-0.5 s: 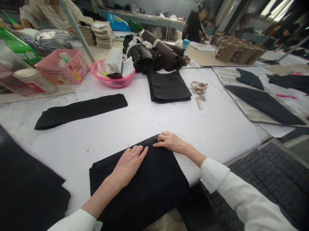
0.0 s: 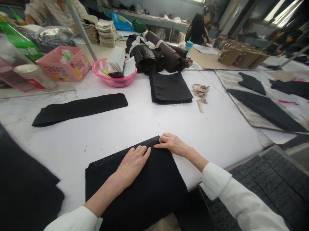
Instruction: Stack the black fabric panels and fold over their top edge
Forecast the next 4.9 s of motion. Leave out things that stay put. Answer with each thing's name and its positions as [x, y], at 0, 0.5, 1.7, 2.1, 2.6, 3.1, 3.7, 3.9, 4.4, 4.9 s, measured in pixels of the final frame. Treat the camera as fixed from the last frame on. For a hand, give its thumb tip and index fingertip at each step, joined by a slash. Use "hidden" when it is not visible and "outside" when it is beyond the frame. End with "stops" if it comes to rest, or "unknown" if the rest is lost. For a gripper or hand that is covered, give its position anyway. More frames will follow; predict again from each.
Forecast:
black fabric panel stack: [135, 185] [135, 185] [134, 184] [134, 183] [134, 183] [134, 183] [134, 183] [134, 184] [139, 187] [135, 192]
left hand: [142, 157]/[151, 148] [145, 154]/[153, 147] [148, 153]/[158, 145] [151, 152]/[160, 144] [152, 151]/[161, 144] [153, 151]/[163, 143] [153, 151]/[163, 143] [153, 151]/[162, 143] [145, 155]/[149, 148] [79, 194]/[86, 175]
right hand: [161, 146]/[155, 147] [162, 145]/[157, 146] [165, 144]/[162, 145] [166, 144]/[163, 145] [166, 144]/[163, 144] [169, 144]/[164, 144] [170, 145]/[163, 143] [171, 145]/[164, 144] [172, 146]/[162, 144] [172, 147]/[161, 145]

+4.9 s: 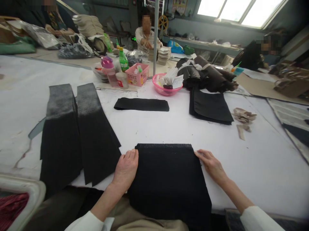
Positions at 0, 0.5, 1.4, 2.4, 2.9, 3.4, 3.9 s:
black fabric panel stack: [167, 180] [165, 182] [164, 182] [165, 181] [162, 183] [158, 187] [158, 187]
left hand: [134, 160]/[138, 150] [138, 160]/[142, 155] [153, 155]/[156, 148] [139, 159]/[139, 162] [141, 160]/[142, 155] [192, 218]/[197, 199] [186, 226]/[184, 226]
right hand: [205, 159]/[194, 153] [181, 156]/[177, 153] [168, 158]/[165, 154] [189, 157]/[193, 161] [172, 142]/[171, 144] [200, 113]/[201, 116] [203, 114]/[206, 118]

